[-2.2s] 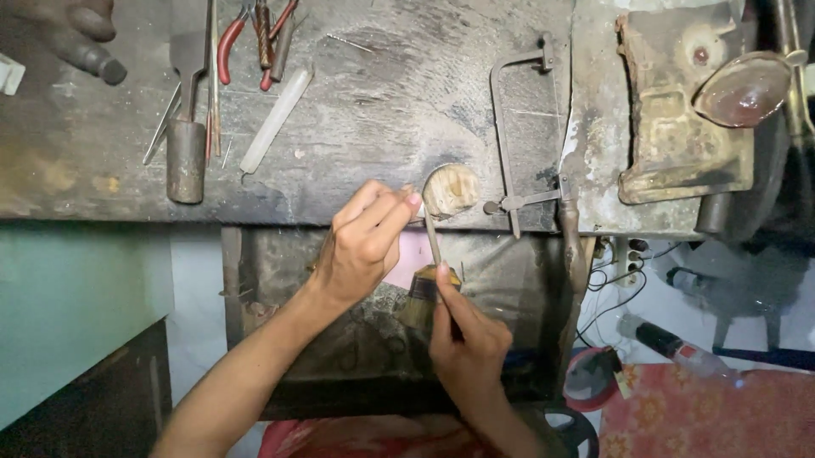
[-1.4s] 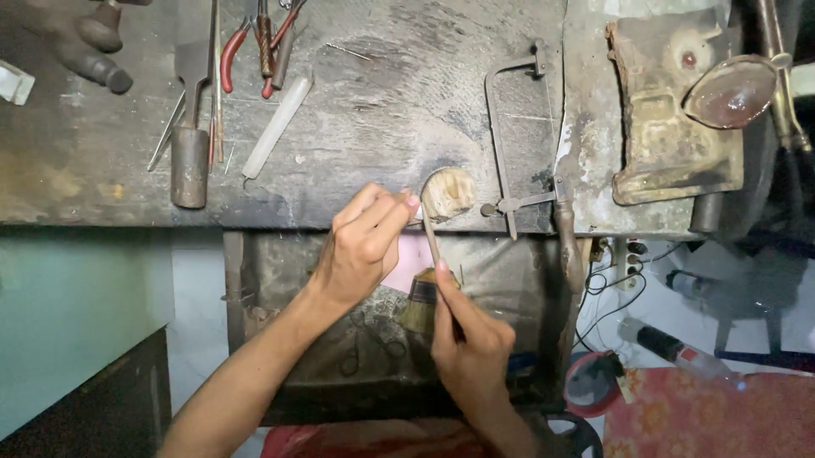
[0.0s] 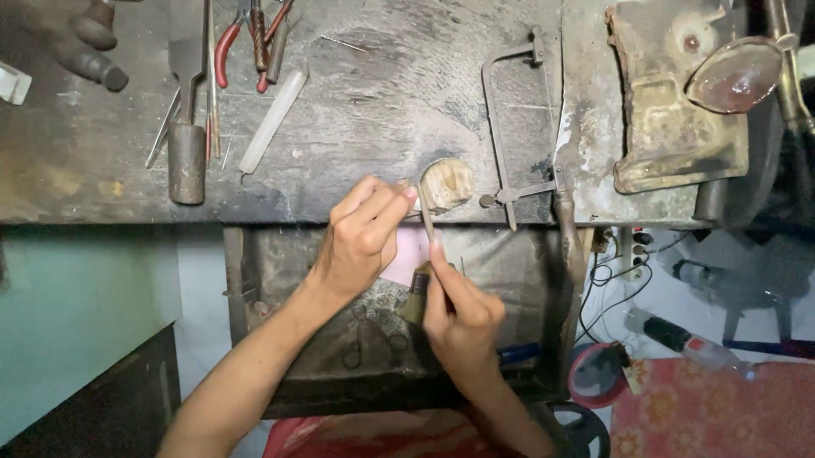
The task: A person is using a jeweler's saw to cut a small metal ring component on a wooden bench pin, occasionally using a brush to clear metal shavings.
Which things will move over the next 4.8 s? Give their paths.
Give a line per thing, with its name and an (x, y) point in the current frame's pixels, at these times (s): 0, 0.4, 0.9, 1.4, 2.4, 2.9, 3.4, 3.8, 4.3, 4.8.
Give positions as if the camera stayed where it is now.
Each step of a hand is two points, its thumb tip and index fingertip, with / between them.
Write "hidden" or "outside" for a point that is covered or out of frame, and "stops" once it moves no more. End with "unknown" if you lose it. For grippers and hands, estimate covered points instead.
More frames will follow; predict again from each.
red-handled needle file: (434, 252) (452, 269) (436, 253) (437, 260) (425, 210) (435, 247) (437, 260) (436, 262) (436, 258) (433, 239)
right hand: (439, 268)/(434, 248) (450, 286)/(452, 266) (443, 273)/(438, 248) (439, 281)/(436, 259) (429, 231)/(419, 209) (442, 264)/(432, 241) (441, 282)/(438, 256) (443, 284)/(436, 256) (444, 280)/(438, 251) (437, 255)/(431, 229)

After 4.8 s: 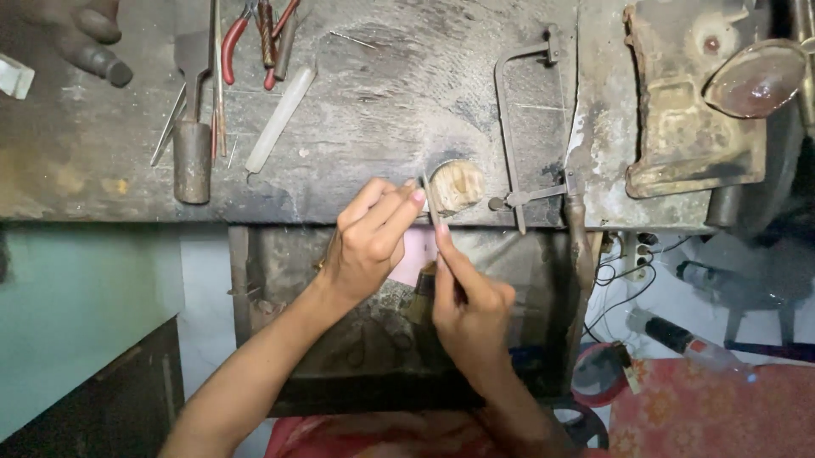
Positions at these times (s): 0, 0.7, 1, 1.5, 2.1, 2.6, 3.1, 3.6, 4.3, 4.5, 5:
silver metal ring: (423, 205) (421, 206) (422, 208) (423, 205) (435, 246) (433, 246) (426, 241) (425, 248) (404, 263) stops
red-handled needle file: (442, 243) (442, 263) (435, 220) (466, 252) (468, 233) (510, 202) (483, 154) (488, 149) stops
short yellow and brown paintbrush: (424, 290) (424, 290) (424, 290) (424, 290) (424, 290) (424, 290) (424, 290) (436, 299) (493, 276) (502, 275) (515, 272)
left hand: (406, 198)/(416, 194) (408, 200)/(425, 202) (410, 203)/(426, 201) (419, 204)/(415, 211) (443, 255)/(430, 242) (438, 254)/(425, 241) (432, 250)/(415, 234) (431, 262)/(426, 233) (410, 270)/(403, 249) (418, 281)/(410, 254) (408, 266)/(410, 238)
right hand: (445, 257)/(439, 232) (448, 287)/(443, 259) (441, 235)/(427, 206) (464, 268)/(488, 234) (458, 255)/(451, 240) (508, 217)/(521, 188) (492, 185)/(496, 161) (428, 317)/(453, 270) (496, 283)/(532, 263) (505, 275)/(534, 254) (516, 279)/(557, 255)

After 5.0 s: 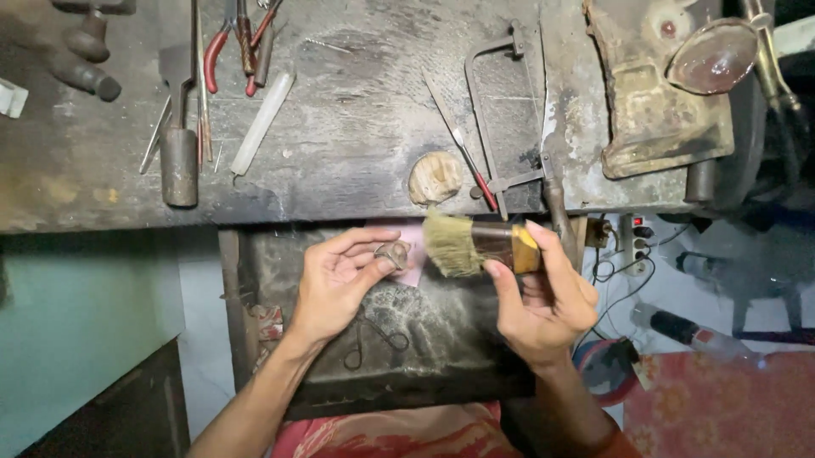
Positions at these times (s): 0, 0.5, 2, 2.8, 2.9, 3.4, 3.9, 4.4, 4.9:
silver metal ring: (392, 256) (391, 248) (412, 257) (417, 257) (417, 257) (413, 255) stops
short yellow and brown paintbrush: (484, 246) (436, 281) (437, 259) stops
left hand: (391, 257)/(392, 230) (387, 251)/(393, 228) (420, 272)/(411, 234) (425, 268)/(412, 234) (425, 266)/(413, 233) (417, 257)/(414, 228) (409, 257)/(414, 230) (407, 259)/(402, 228) (421, 265)/(403, 231)
right hand: (493, 260)/(529, 232) (449, 285)/(445, 254) (422, 261)/(426, 257) (430, 257)/(430, 256) (429, 257)/(431, 256) (433, 259)/(429, 258) (429, 259)/(427, 264) (429, 269)/(439, 288) (410, 265)/(418, 249)

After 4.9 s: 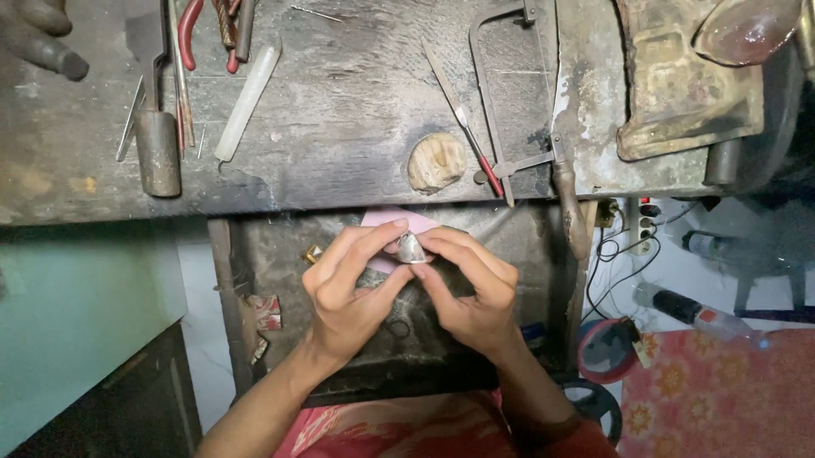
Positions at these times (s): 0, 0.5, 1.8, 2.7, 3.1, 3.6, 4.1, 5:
silver metal ring: (409, 249) (403, 246) (403, 172) stops
red-handled needle file: (462, 118) (462, 118) (441, 228) (422, 221) (420, 218) (420, 233) (423, 206) (423, 204)
left hand: (423, 258)/(403, 223) (416, 255)/(400, 232) (409, 186)/(404, 159) (408, 176)/(408, 165) (407, 176)/(405, 167) (403, 171)/(398, 177) stops
right hand: (412, 259)/(419, 241) (424, 243)/(411, 226) (442, 252)/(440, 230) (423, 248)/(427, 215) (422, 240)/(424, 211) (424, 256)/(417, 226) (427, 230)/(417, 201) (427, 231)/(418, 202)

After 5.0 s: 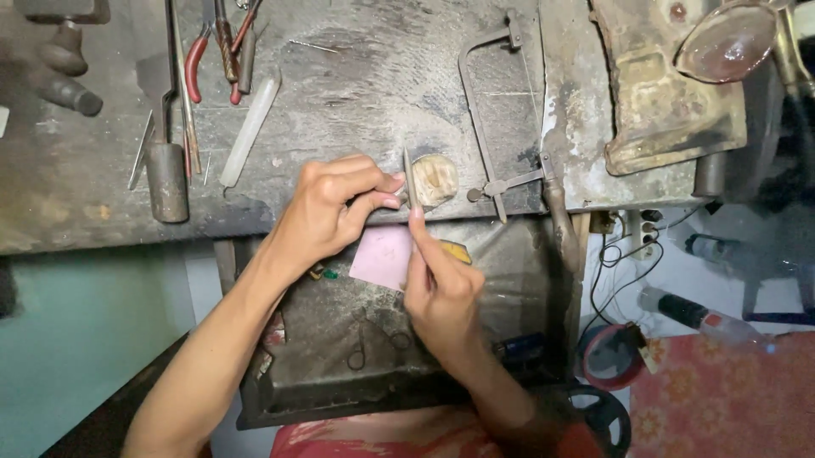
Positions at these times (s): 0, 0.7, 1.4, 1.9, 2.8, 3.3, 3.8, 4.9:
red-handled needle file: (418, 223) (412, 198) (420, 221) (413, 201) (421, 252) (416, 222) (417, 231) (413, 211)
right hand: (422, 248)/(413, 221) (419, 227)/(410, 199) (423, 245)/(414, 218) (421, 230)/(410, 204) (423, 276)/(414, 253) (420, 244)/(411, 218) (419, 260)/(413, 231) (417, 241)/(410, 214)

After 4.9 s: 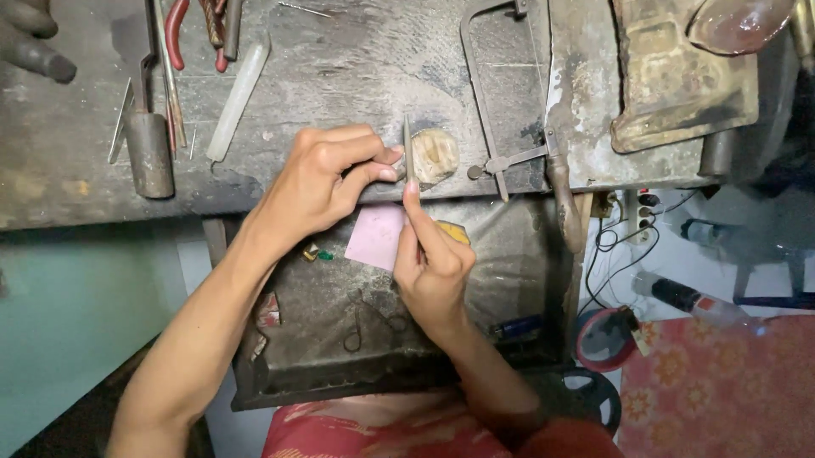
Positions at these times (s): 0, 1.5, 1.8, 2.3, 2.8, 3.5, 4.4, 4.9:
red-handled needle file: (411, 188) (412, 183) (411, 185) (413, 218) (411, 185) (413, 178) (419, 235) (473, 195)
left hand: (396, 167)/(381, 179) (398, 169)/(383, 179) (397, 169)/(383, 181) (397, 169)/(381, 181) (396, 169)/(381, 178) (398, 170)/(383, 180) (399, 170)/(379, 177) (402, 174)/(404, 143)
right hand: (415, 220)/(408, 192) (419, 219)/(410, 189) (417, 216)/(408, 186) (416, 242)/(411, 213) (414, 214)/(405, 188) (418, 206)/(408, 179) (420, 259)/(416, 233) (470, 222)/(480, 191)

